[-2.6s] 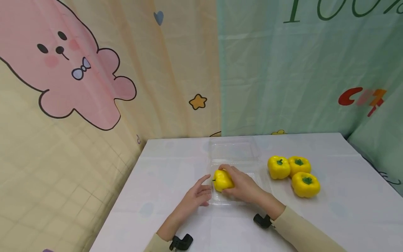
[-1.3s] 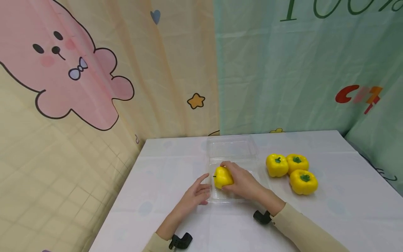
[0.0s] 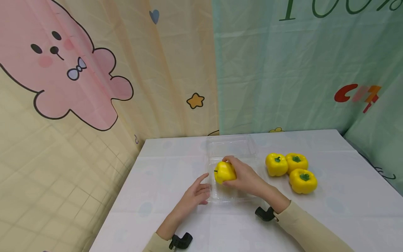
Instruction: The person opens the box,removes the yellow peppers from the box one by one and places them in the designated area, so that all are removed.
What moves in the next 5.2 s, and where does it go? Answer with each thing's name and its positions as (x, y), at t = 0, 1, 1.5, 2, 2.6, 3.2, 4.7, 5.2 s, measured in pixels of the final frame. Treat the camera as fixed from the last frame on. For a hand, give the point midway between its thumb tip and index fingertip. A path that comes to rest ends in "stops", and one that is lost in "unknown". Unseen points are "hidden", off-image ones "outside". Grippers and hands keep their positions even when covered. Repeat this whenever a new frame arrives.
yellow bell pepper: (225, 173) (227, 169) (229, 167) (232, 166) (238, 166) (241, 167) (260, 172) (265, 173)
right hand: (221, 173) (224, 170) (225, 168) (229, 167) (232, 165) (235, 166) (255, 171) (261, 171)

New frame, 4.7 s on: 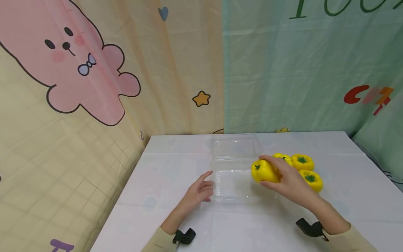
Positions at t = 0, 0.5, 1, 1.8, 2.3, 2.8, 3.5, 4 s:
yellow bell pepper: (264, 172) (270, 173) (276, 173) (282, 171) (285, 172) (287, 173) (284, 176) (285, 177)
right hand: (260, 170) (266, 171) (273, 173) (279, 171) (284, 173) (286, 173) (283, 177) (283, 178)

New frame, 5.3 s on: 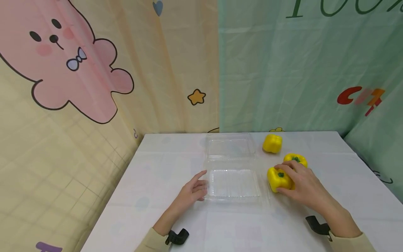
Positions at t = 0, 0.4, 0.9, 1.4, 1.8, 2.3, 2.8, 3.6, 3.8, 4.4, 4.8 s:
yellow bell pepper: (273, 144) (275, 149) (275, 154) (271, 156) (271, 157) (271, 157) (271, 157) (270, 156) (270, 156) (269, 159) (268, 159)
right hand: (276, 181) (276, 181) (275, 181) (274, 181) (275, 176) (283, 159) (277, 149) (271, 152) (270, 152) (268, 156) (267, 156)

